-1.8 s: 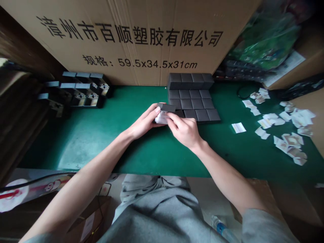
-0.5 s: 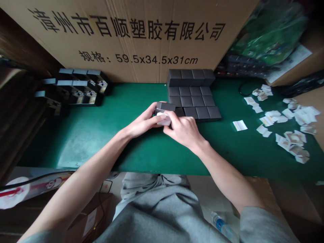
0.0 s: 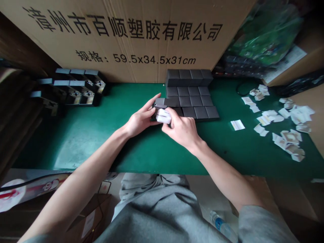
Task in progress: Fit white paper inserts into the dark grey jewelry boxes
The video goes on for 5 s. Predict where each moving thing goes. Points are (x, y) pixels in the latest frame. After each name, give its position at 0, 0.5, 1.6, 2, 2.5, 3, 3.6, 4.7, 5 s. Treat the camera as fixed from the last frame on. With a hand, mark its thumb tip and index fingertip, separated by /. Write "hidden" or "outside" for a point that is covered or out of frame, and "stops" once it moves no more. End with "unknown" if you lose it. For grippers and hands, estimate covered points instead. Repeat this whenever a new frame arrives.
white paper insert: (164, 116) (166, 113) (163, 115) (160, 115) (158, 117) (157, 118) (154, 115) (157, 117) (158, 114)
left hand: (157, 108)/(159, 95) (161, 113)/(163, 98) (164, 112)/(165, 102) (159, 106)/(163, 105) (160, 108)/(160, 106) (158, 110)/(163, 106) (154, 105)/(159, 105) (162, 116)/(161, 107) (161, 114)/(162, 109)
right hand: (168, 123)/(166, 110) (170, 119)/(169, 108) (165, 120)/(162, 110) (161, 122)/(159, 110) (157, 124)/(157, 112) (155, 126)/(156, 116) (158, 122)/(159, 113) (156, 126)/(158, 112) (156, 129)/(156, 116)

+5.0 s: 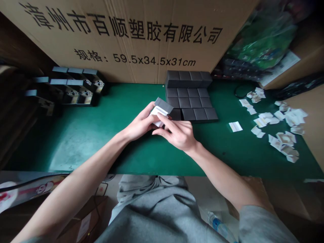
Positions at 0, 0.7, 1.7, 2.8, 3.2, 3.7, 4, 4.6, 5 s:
dark grey jewelry box: (162, 110) (159, 108) (159, 110) (155, 111) (152, 114) (153, 112) stops
white paper insert: (158, 115) (156, 113) (154, 115) (154, 120) (153, 123) (155, 121) stops
left hand: (161, 115)/(162, 110) (162, 113)/(159, 113) (161, 111)/(160, 114) (160, 109)/(157, 113) (160, 115)/(155, 116) (161, 114)/(159, 114) (162, 115)/(163, 114) (163, 117)/(161, 119) (161, 115)/(159, 117)
right hand: (156, 130)/(156, 117) (162, 121)/(162, 118) (161, 122)/(161, 121) (159, 122)/(159, 121) (158, 124)/(158, 125) (160, 122)/(159, 122) (153, 130)/(161, 122) (154, 128)/(159, 122) (155, 126)/(159, 121)

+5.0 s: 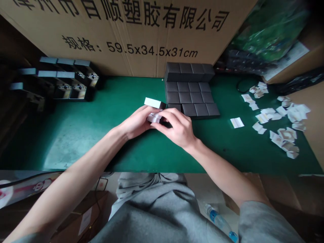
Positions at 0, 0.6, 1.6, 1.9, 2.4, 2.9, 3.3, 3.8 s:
dark grey jewelry box: (154, 108) (157, 104) (156, 102) (157, 102) (156, 102) (155, 102) (155, 101) (157, 105)
white paper insert: (154, 117) (158, 109) (155, 109) (155, 109) (156, 107) (155, 107) (154, 107) (156, 110)
left hand: (160, 110)/(158, 113) (164, 116)/(159, 109) (161, 122)/(159, 106) (161, 120)/(161, 103) (164, 111)/(163, 102) (163, 110)/(162, 97) (163, 114)/(160, 92) (163, 111)/(162, 95)
right hand: (154, 123)/(158, 117) (158, 120)/(161, 116) (165, 115)/(160, 114) (164, 115)/(159, 114) (164, 115)/(158, 113) (164, 113)/(159, 111) (163, 113)/(160, 109) (166, 113)/(161, 115)

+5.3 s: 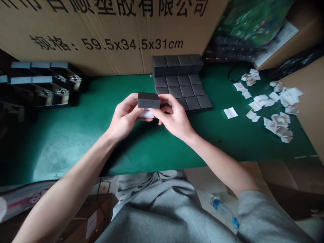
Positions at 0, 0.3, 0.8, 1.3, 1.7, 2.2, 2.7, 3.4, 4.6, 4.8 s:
dark grey jewelry box: (148, 105) (147, 99) (148, 95) (149, 96) (149, 103) (149, 106) (151, 107) stops
white paper insert: (147, 113) (147, 107) (150, 102) (151, 102) (152, 109) (153, 115) (154, 115) (153, 113) (151, 111) (151, 110)
left hand: (146, 106)/(148, 100) (143, 102)/(149, 102) (148, 105)/(148, 103) (152, 111)/(153, 104) (154, 113)/(154, 104) (151, 112)/(148, 107) (151, 112)/(151, 106) (149, 106)/(153, 104) (150, 107)/(145, 119) (150, 107)/(146, 119)
right hand: (149, 109)/(155, 101) (151, 108)/(154, 99) (152, 106)/(154, 95) (151, 110)/(154, 93) (152, 107)/(154, 96) (154, 105)/(154, 105) (156, 104)/(152, 107) (153, 107)/(154, 104) (151, 108)/(151, 107) (152, 109)/(151, 107)

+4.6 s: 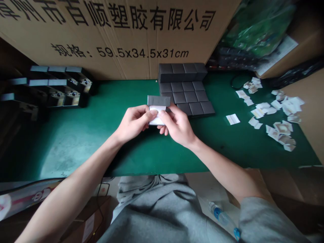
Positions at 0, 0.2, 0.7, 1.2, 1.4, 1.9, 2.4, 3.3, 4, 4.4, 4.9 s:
dark grey jewelry box: (158, 109) (158, 109) (159, 106) (159, 106) (158, 106) (159, 102) (159, 102) (154, 106) (154, 108) (153, 107) (156, 108)
white paper insert: (157, 115) (157, 114) (157, 112) (156, 112) (156, 112) (157, 108) (157, 108) (155, 112) stops
right hand: (158, 112)/(157, 111) (159, 112)/(158, 110) (159, 112)/(157, 110) (156, 116)/(155, 109) (155, 116)/(155, 108) (157, 113)/(156, 109) (155, 116)/(156, 107) (154, 120)/(155, 105) (153, 121)/(154, 106) stops

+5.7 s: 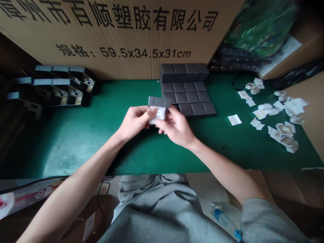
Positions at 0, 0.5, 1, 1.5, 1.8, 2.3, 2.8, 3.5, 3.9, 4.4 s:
left hand: (158, 109)/(154, 120) (156, 108)/(154, 120) (164, 121)/(159, 116) (165, 120)/(159, 117) (159, 111)/(156, 117) stops
right hand: (154, 122)/(155, 110) (155, 121)/(157, 110) (162, 111)/(162, 107) (162, 113)/(162, 109) (161, 113)/(161, 111) (161, 113)/(160, 108) (163, 111)/(159, 106) (160, 115)/(160, 110) (160, 115)/(161, 109) (160, 115)/(160, 107)

